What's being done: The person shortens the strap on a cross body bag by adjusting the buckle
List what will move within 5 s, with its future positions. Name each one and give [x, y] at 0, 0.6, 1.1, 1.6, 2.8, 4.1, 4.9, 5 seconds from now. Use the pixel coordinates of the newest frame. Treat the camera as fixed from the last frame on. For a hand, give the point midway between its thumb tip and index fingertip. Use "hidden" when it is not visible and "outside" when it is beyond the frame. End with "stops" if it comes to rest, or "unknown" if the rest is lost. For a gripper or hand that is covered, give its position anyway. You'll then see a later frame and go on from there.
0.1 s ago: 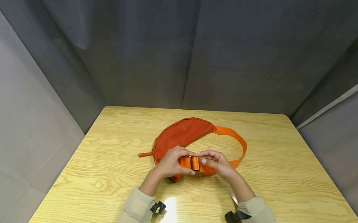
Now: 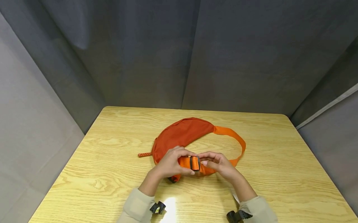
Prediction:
left hand: [200, 163] [199, 164] [198, 163] [200, 165] [198, 163] [198, 160] [190, 157] [189, 157]

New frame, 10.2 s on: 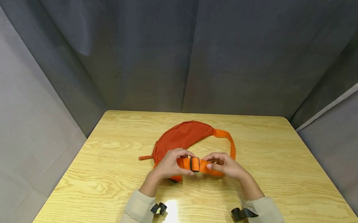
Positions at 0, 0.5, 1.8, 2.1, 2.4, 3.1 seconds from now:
left hand: [199, 164] [200, 165] [198, 162] [198, 162] [196, 161] [186, 158]
right hand: [210, 162] [208, 163] [204, 160] [201, 162] stops

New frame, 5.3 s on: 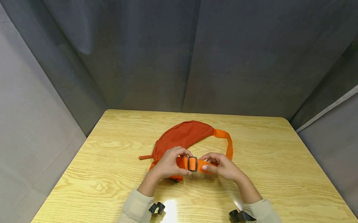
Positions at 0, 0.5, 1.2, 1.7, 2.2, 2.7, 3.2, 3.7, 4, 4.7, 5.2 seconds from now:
left hand: [196, 164] [199, 165] [199, 166] [198, 165] [197, 165] [199, 165] [197, 165] [199, 165] [199, 165] [196, 163] [188, 159]

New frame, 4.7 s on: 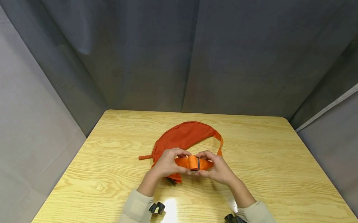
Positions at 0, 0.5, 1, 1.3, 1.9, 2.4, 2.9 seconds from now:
left hand: [196, 162] [187, 159] [192, 158] [189, 158] [191, 158] [188, 159] [197, 164]

